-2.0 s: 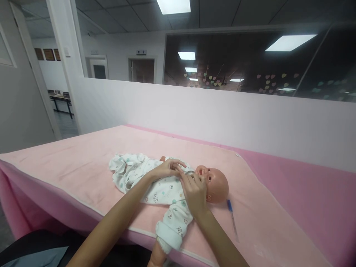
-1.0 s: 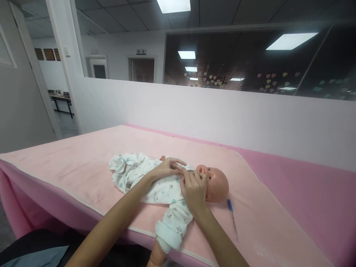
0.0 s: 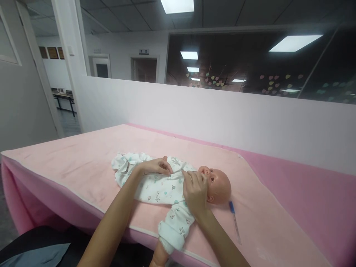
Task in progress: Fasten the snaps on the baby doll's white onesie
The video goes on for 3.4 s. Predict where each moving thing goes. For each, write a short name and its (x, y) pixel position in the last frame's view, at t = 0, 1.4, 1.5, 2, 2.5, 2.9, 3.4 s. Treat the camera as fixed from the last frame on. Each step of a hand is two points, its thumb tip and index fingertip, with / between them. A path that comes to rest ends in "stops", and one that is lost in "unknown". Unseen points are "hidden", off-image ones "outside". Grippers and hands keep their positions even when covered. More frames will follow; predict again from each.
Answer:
left hand: (171, 174)/(174, 174) (170, 172)/(171, 173) (169, 172)/(170, 173) (170, 173)/(170, 173) (168, 176)/(169, 175) (159, 176)/(162, 173) (156, 173)/(163, 167)
right hand: (186, 177)/(182, 172) (171, 175)/(170, 176) (171, 176)/(170, 175) (171, 175)/(170, 175) (171, 175)/(170, 173) (174, 175)/(171, 175) (154, 175)/(156, 171)

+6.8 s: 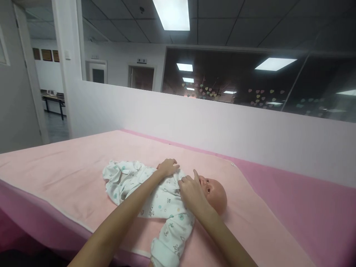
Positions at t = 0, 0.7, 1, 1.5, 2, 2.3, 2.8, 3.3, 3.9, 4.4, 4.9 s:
left hand: (179, 165)/(177, 166) (182, 173)/(172, 175) stops
right hand: (184, 187)/(181, 191) (215, 177)/(209, 178) unknown

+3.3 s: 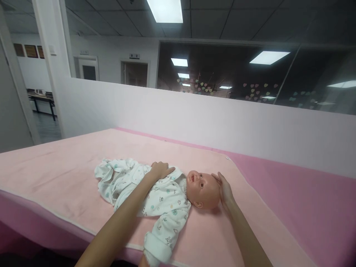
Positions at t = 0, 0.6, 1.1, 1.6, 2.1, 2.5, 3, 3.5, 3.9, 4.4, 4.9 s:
thermometer with blue end: hidden hidden hidden hidden hidden hidden hidden (197, 153) (180, 161) (179, 164) (207, 226)
left hand: (173, 169)/(168, 169) (174, 169)/(168, 170) (174, 168)/(167, 170) (174, 167)/(167, 170) (174, 168)/(167, 170) (174, 164)/(175, 166) (172, 166)/(173, 167) (177, 175)/(175, 180) (167, 156)/(168, 157) (164, 154)/(160, 161) (180, 181)/(180, 181)
right hand: (216, 172)/(209, 174) (212, 173)/(206, 176) (214, 174)/(209, 175) (216, 172)/(209, 174) (218, 172)/(213, 173) (219, 169)/(215, 168) (174, 174)/(173, 174) (208, 158)/(207, 167) (193, 162)/(194, 174) (197, 166)/(197, 178) (218, 243)/(213, 242)

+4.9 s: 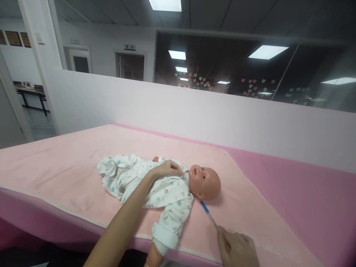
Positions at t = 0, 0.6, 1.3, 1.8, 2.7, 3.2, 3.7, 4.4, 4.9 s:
thermometer with blue end: (210, 216) hidden hidden hidden hidden hidden hidden (198, 203) (198, 203)
left hand: (183, 175)/(183, 175) (179, 169)/(180, 171) (179, 170)/(179, 172) (177, 178)/(181, 174) (176, 175)/(178, 174) (177, 172)/(179, 174) (174, 172)/(178, 174) (175, 173)/(178, 175) (177, 173)/(180, 173)
right hand: (220, 230)/(215, 229) (180, 176)/(177, 169) (181, 174)/(178, 176) (182, 173)/(177, 175) (181, 173)/(176, 173) (180, 175)/(175, 174) (180, 177)/(174, 176) (181, 176)/(174, 171) (181, 174)/(174, 172)

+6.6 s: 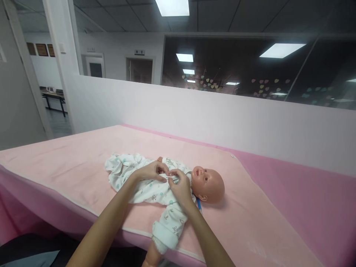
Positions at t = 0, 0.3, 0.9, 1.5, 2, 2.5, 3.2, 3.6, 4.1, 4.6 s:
left hand: (166, 182)/(170, 177) (165, 181)/(169, 178) (164, 179)/(169, 177) (164, 179)/(167, 177) (167, 174)/(169, 173) (151, 178)/(154, 172) (151, 178)/(154, 175) stops
right hand: (172, 177)/(169, 174) (172, 178)/(168, 174) (170, 177)/(167, 175) (171, 177)/(169, 174) (169, 178)/(166, 173) (153, 179)/(151, 178) (154, 176)/(153, 177) (154, 176)/(152, 177) stops

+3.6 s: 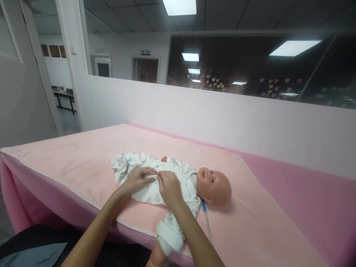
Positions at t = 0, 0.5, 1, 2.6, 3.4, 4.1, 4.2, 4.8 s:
thermometer with blue end: (207, 221) (207, 221) (207, 221) (217, 211) (199, 174) (199, 172) (200, 171) (200, 175)
left hand: (156, 178)/(158, 176) (155, 177)/(157, 176) (156, 178)/(158, 175) (185, 163)/(184, 169) stops
right hand: (160, 176)/(157, 177) (161, 177)/(157, 177) (161, 177)/(157, 177) (231, 220)/(227, 218) (211, 178)/(208, 175) (213, 177)/(214, 171) (213, 178)/(214, 171) (214, 177)/(213, 174)

